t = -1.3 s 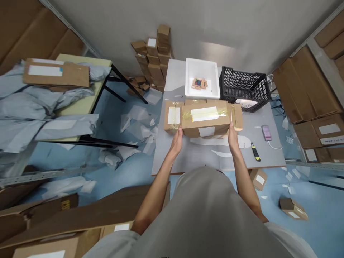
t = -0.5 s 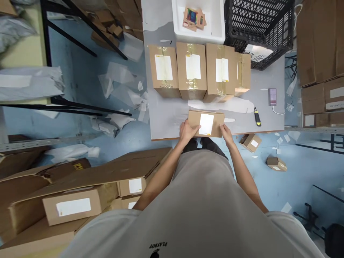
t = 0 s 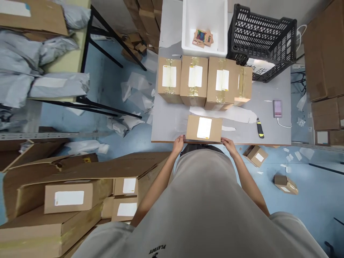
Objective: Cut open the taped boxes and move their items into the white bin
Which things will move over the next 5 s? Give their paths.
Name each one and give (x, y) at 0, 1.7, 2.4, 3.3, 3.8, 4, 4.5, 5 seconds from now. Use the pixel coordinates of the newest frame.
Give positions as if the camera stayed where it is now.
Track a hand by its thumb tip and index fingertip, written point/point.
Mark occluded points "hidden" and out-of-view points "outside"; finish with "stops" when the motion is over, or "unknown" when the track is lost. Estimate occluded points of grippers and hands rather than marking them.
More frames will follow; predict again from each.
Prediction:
small taped cardboard box with labels: (204, 129) (205, 131) (203, 131) (208, 130) (211, 128) (210, 129) (206, 128) (206, 120)
right hand: (220, 137)/(219, 138) (224, 138)/(221, 137) (221, 138)/(219, 134) (225, 129)/(222, 128) (229, 130)/(227, 128) (230, 130)/(224, 133) (230, 124)/(222, 127) unknown

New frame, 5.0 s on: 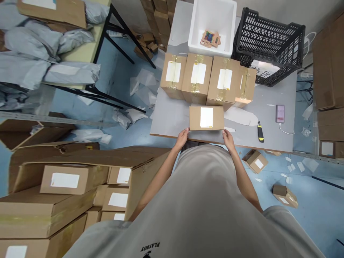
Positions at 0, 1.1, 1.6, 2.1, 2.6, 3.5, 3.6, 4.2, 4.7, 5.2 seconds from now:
small taped cardboard box with labels: (206, 118) (201, 129) (212, 128) (208, 127) (201, 126) (209, 125) (204, 127) (210, 127) (217, 128) (209, 127)
left hand: (189, 127)/(191, 129) (182, 125)/(184, 125) (192, 127)/(193, 128) (196, 128)/(195, 125) (189, 125)/(187, 124) (194, 126)/(192, 125) (190, 127)/(187, 125) (196, 130)/(197, 126) (198, 126)/(196, 121) (195, 126)/(191, 120)

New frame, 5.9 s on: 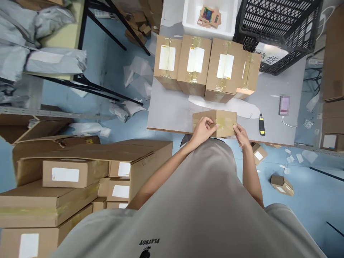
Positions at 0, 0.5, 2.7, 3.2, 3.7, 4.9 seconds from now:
small taped cardboard box with labels: (216, 123) (197, 120) (188, 119) (189, 118) hidden (191, 116)
black and yellow utility knife: (262, 125) (262, 125) (262, 125) (261, 123) (236, 122) (178, 116)
taped cardboard box with white label: (167, 61) (167, 61) (193, 63) stops
taped cardboard box with white label: (195, 62) (195, 62) (218, 68) stops
large taped cardboard box with white label: (224, 69) (224, 69) (246, 74) (247, 70) stops
narrow taped cardboard box: (249, 72) (249, 72) (269, 77) (270, 74) stops
left hand: (217, 126)/(211, 124) (183, 118)/(180, 115) (190, 72)/(187, 74) (172, 97)/(171, 100) unknown
right hand: (233, 125)/(230, 125) (217, 123)/(216, 125) (259, 91)/(266, 90) (258, 129)/(263, 127) (235, 127)/(235, 129) (181, 120)/(189, 119)

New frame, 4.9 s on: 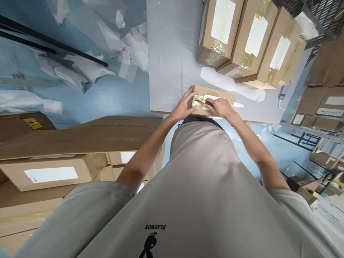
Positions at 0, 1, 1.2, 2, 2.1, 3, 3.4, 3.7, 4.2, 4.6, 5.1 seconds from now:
small taped cardboard box with labels: (213, 101) (213, 101) (213, 101) (213, 101) (217, 101) (221, 102) (214, 102) (204, 99) (221, 101) (224, 106) (225, 106)
black and yellow utility knife: (207, 103) (205, 101) (206, 102) (240, 105) (239, 105) (240, 106) (248, 106) (236, 110) (253, 110) (253, 115) (222, 114)
left hand: (199, 108)/(198, 93) (199, 107)/(198, 91) (199, 107)/(197, 91) (197, 102)/(189, 91) (201, 92)/(189, 91) (203, 88)/(193, 91) (191, 83)/(183, 88) (176, 81)/(170, 83) (206, 95)/(205, 91) (215, 99)/(213, 94) (213, 99)/(211, 93)
right hand: (203, 105)/(207, 102) (201, 100)/(204, 99) (203, 100)/(203, 102) (234, 109)/(230, 108) (232, 107)/(229, 108) (232, 108)/(230, 106) (236, 108)/(236, 110) (222, 105)/(221, 110) (237, 105)/(238, 109) (240, 111)/(241, 108) (218, 118)/(213, 105)

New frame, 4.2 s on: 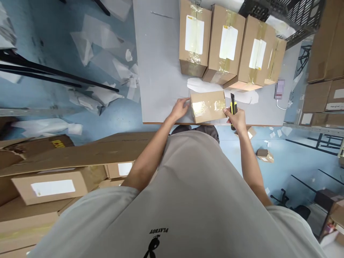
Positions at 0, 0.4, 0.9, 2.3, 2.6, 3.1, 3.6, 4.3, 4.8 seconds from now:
black and yellow utility knife: (233, 109) (233, 112) (197, 115) (200, 123) (227, 121) (230, 125) (222, 118) (222, 116) (221, 120)
left hand: (193, 102)/(192, 99) (198, 104)/(197, 99) (197, 104)/(195, 99) (195, 104)/(195, 100) (194, 101)/(194, 98) (219, 116)/(223, 113) stops
right hand: (221, 107)/(226, 112) (225, 113)/(229, 110) (201, 122)/(197, 110) (205, 133)/(202, 120) (228, 118)/(227, 117) (230, 122)/(229, 122) (223, 120)/(224, 115) (221, 121)/(225, 115) (221, 126)/(223, 121)

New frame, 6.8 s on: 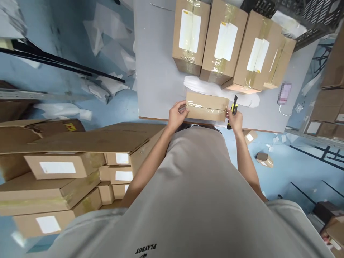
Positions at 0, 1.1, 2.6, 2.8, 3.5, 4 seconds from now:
small taped cardboard box with labels: (206, 107) (207, 105) (205, 107) (203, 106) (197, 106) (206, 105)
black and yellow utility knife: (233, 110) (196, 104) (227, 112) (229, 113) (228, 112) (229, 108)
left hand: (189, 109)/(188, 102) (190, 109)/(192, 97) (190, 107)/(185, 98) (189, 106)/(183, 98) (175, 104)/(169, 94) (188, 95)/(191, 92)
right hand: (226, 105)/(226, 112) (195, 107)/(196, 104) (230, 115)/(228, 113) (231, 115)/(231, 114) (218, 109)/(221, 111) (221, 107)/(223, 108)

